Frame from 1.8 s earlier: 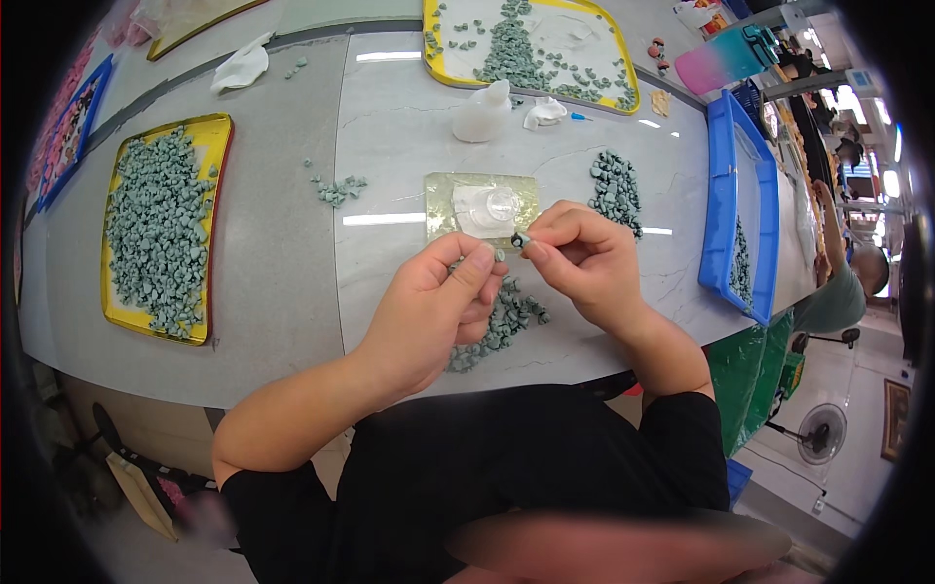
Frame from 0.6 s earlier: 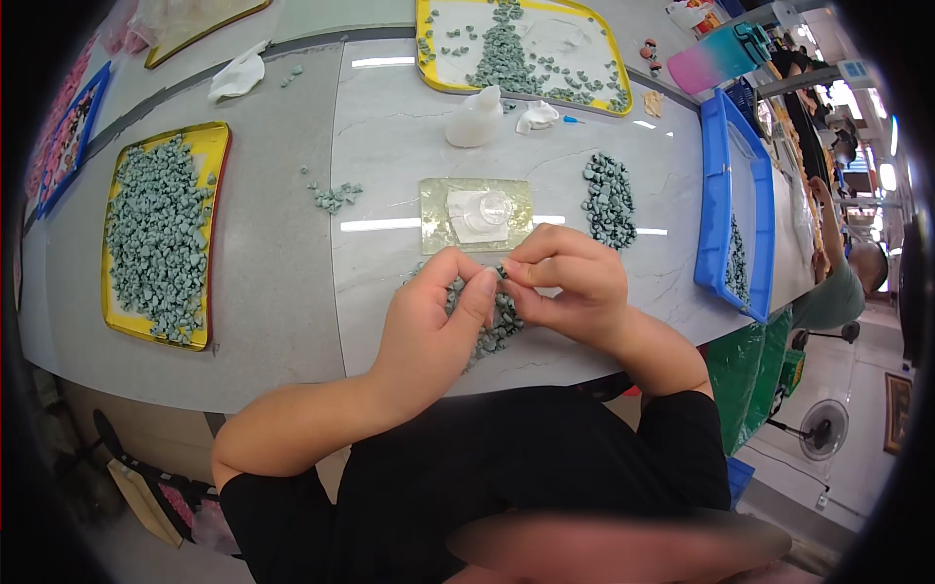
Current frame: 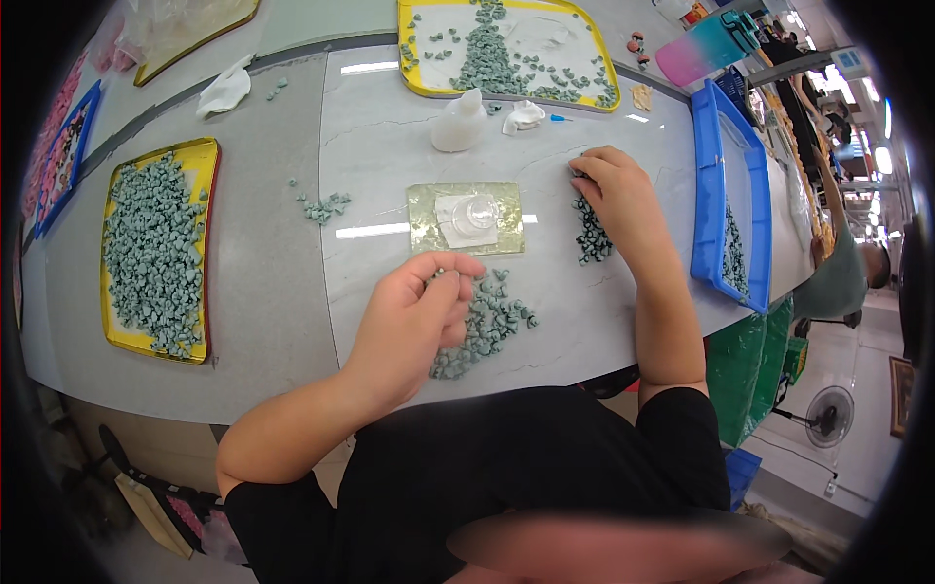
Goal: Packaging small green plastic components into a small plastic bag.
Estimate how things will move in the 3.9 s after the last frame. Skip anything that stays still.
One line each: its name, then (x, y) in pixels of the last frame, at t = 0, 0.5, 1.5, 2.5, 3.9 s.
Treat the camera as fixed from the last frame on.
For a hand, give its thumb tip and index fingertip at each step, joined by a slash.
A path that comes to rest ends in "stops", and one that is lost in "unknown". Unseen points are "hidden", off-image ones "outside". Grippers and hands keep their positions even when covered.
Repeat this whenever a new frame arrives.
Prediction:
small green and black plastic piece: (576, 172) (537, 217) (507, 216) (472, 252) hidden
handful of small green plastic pieces: (435, 279) (443, 274) (418, 266) hidden hidden
left hand: (458, 271)/(476, 276) (474, 257)/(488, 259) (452, 250)/(464, 235) (430, 253)/(439, 297) (439, 269)/(443, 309)
right hand: (581, 177)/(577, 164) (552, 229)/(542, 205) (527, 232)/(523, 217) (480, 266)/(483, 254) (577, 205)/(569, 188)

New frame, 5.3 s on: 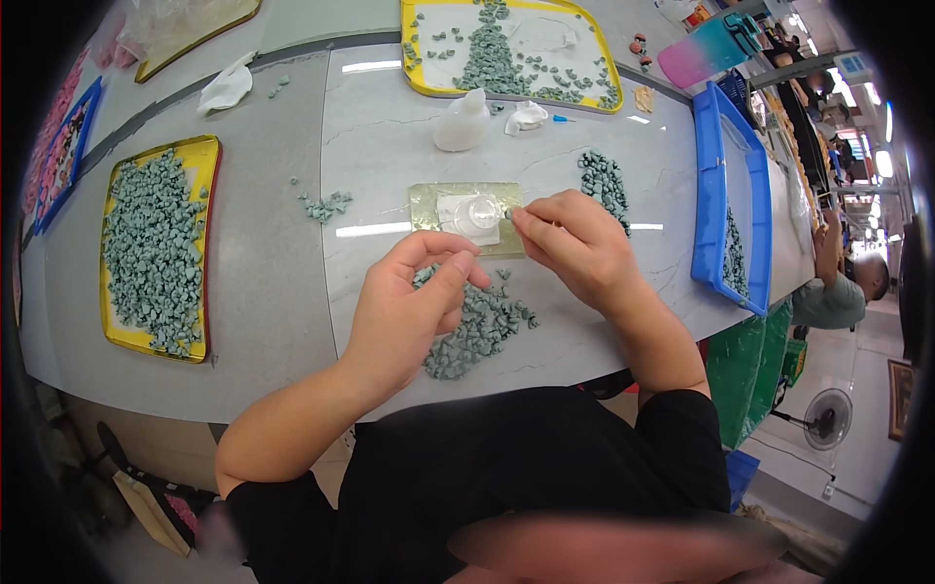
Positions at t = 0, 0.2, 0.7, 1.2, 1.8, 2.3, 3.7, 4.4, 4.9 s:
small green and black plastic piece: (510, 213) (496, 210) (488, 221) (465, 273) (446, 278) hidden hidden hidden hidden
handful of small green plastic pieces: (425, 276) (418, 274) (408, 281) (403, 290) (397, 300) (413, 294) (333, 243) hidden hidden
left hand: (463, 259)/(476, 249) (461, 258)/(471, 255) (442, 249)/(446, 271) (442, 255)/(451, 289) (429, 265)/(431, 296) (454, 275)/(443, 303) (328, 194)/(347, 196) (368, 204)/(387, 228) (391, 290)/(383, 294)
right hand: (529, 236)/(523, 216) (525, 234)/(509, 211) (506, 234)/(500, 219) (484, 285)/(477, 273) (455, 290)/(453, 284) (541, 233)/(532, 201) (519, 270)/(507, 253) (513, 280)/(502, 264) (525, 291)/(509, 275)

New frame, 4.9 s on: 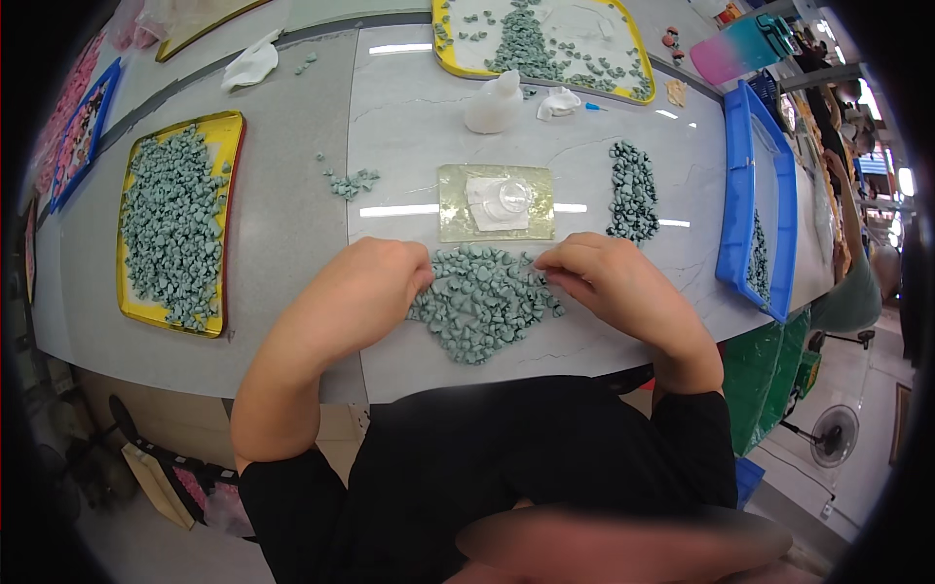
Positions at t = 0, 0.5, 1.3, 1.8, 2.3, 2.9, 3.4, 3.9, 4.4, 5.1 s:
small green and black plastic piece: hidden hidden (648, 211) (614, 219) (557, 261) (538, 260) (538, 259) (551, 212) (520, 198) (513, 246)
handful of small green plastic pieces: hidden hidden (472, 215) (482, 254) (504, 268) (481, 266) (481, 272) (461, 257) (441, 257) hidden
left hand: (423, 271)/(413, 274) (463, 187)/(449, 228) (472, 170)/(495, 197) (504, 200)/(518, 204) (550, 261)/(558, 265) (531, 258)/(537, 263) (532, 265)/(540, 265) (504, 251)/(516, 227) (482, 235)/(486, 250) (482, 233)/(491, 274)
right hand: (560, 279)/(545, 262) (655, 207)/(651, 197) (660, 219)/(655, 208) (625, 229)/(621, 213) (560, 281)/(570, 263) (552, 274)/(552, 255) (562, 277)/(554, 254) (566, 228)/(565, 214) (540, 222)/(534, 204) (521, 257)/(524, 242)

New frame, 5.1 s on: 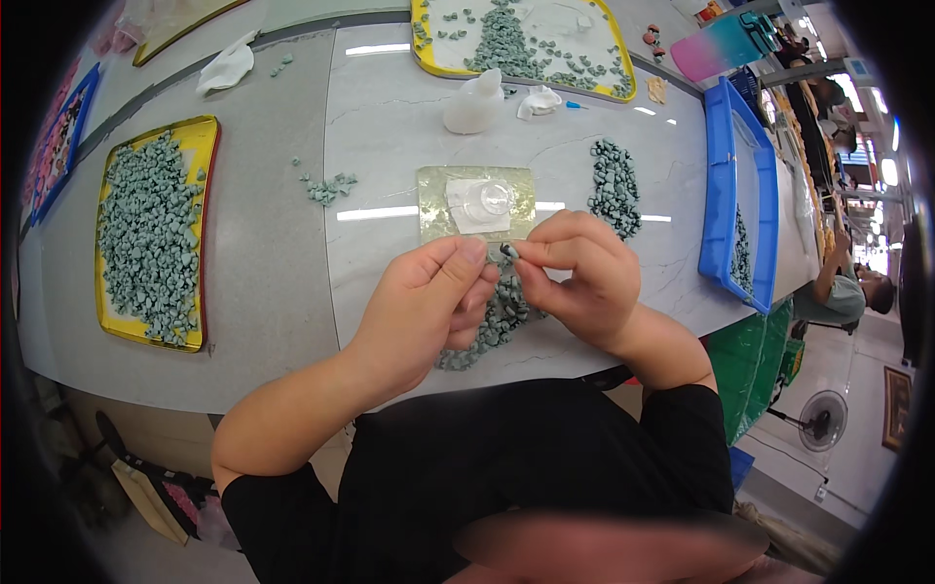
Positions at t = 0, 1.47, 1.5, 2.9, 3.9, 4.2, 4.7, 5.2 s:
small green and black plastic piece: (508, 251) (513, 272) (514, 272) hidden hidden hidden hidden hidden
small green and black plastic piece: hidden hidden hidden (613, 215) (538, 250) (539, 206) (512, 196) (506, 249)
handful of small green plastic pieces: hidden (457, 302) (458, 302) (445, 260) (475, 280) (460, 274) (434, 267) (435, 271)
left hand: (475, 238)/(486, 281) (499, 285)/(493, 297) (501, 284)/(493, 296) (493, 234)/(512, 232) (515, 268)/(529, 258) (505, 264)/(515, 245) (475, 246)/(484, 259) (468, 245)/(484, 269)
right hand: (516, 262)/(520, 246) (520, 281)/(524, 271) (520, 281)/(525, 271) (624, 221)/(618, 206) (557, 266)/(555, 246) (560, 232)/(558, 208) (543, 221)/(530, 200) (520, 257)/(524, 244)

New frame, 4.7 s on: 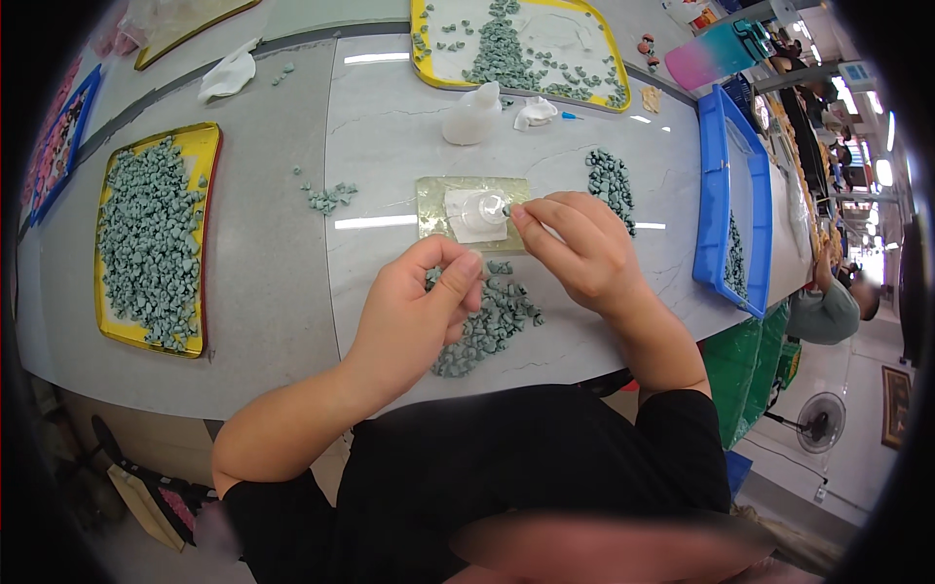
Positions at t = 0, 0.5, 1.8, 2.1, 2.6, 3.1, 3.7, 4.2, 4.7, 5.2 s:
small green and black plastic piece: (507, 210) (501, 261) hidden hidden hidden hidden hidden hidden hidden hidden
small green and black plastic piece: hidden hidden hidden (594, 195) (573, 215) (519, 262) (515, 211) (517, 219) (512, 240) (495, 266)
handful of small green plastic pieces: (434, 277) (435, 281) (444, 304) (441, 298) (441, 277) (460, 281) (433, 282) (423, 278) (425, 276) (434, 282)
left hand: (472, 258)/(480, 270) (466, 257)/(480, 280) (488, 284)/(476, 302) (487, 278)/(496, 290) (481, 256)/(494, 252) (504, 269)/(511, 268) (476, 261)/(478, 272) (457, 249)/(465, 283) (465, 255)/(479, 257) (476, 266)/(486, 263)
right hand: (536, 234)/(523, 215) (514, 268)/(517, 256) (582, 225)/(575, 213) (606, 198)/(601, 188) (582, 226)/(576, 207) (530, 279)/(534, 259) (543, 235)/(531, 213) (536, 235)/(527, 219) (523, 252)/(517, 244) (517, 281)/(509, 264)

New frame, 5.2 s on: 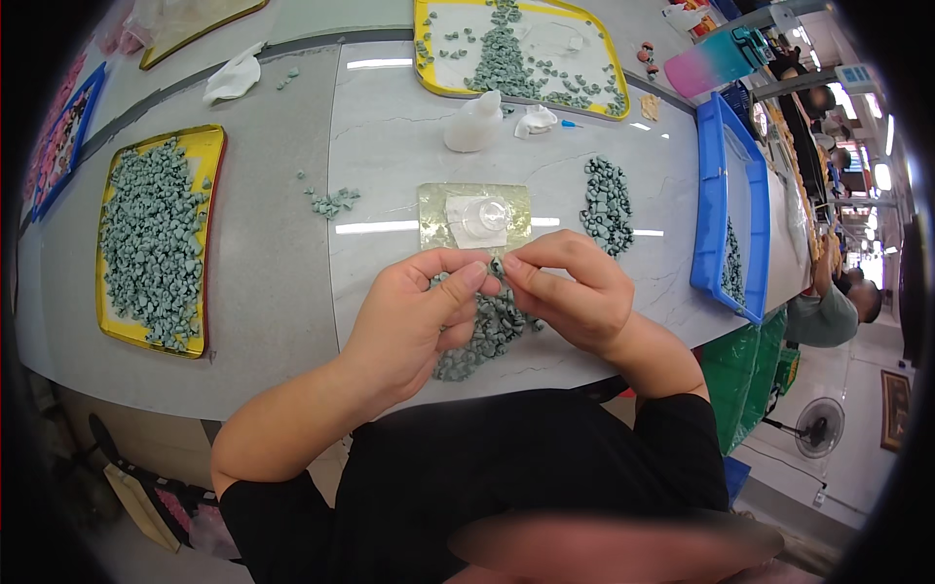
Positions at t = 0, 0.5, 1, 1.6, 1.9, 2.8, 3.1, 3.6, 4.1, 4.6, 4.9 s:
small green and black plastic piece: hidden hidden hidden hidden (585, 208) (522, 264) (540, 228) (511, 220) (523, 230) (501, 262) (485, 273)
handful of small green plastic pieces: (438, 280) (432, 289) (431, 302) (438, 288) (426, 256) (449, 279) (437, 270) (423, 271) (420, 272) hidden hidden
left hand: (478, 265)/(488, 263) (482, 277)/(489, 277) (481, 291)/(486, 278) (488, 286)/(482, 287) (457, 246)/(471, 244) (498, 269)/(506, 267) (480, 257)/(495, 249) (462, 258)/(474, 249) (460, 253)/(466, 247) (460, 253)/(470, 290) (464, 255)/(471, 294)
right hand: (517, 281)/(510, 263) (507, 286)/(510, 273) (503, 289)/(500, 270) (605, 218)/(596, 201) (592, 218)/(585, 203) (541, 278)/(538, 262) (558, 246)/(553, 228) (539, 246)/(526, 222) (535, 239)/(530, 238) (513, 274)/(513, 261) (503, 290)/(496, 278)

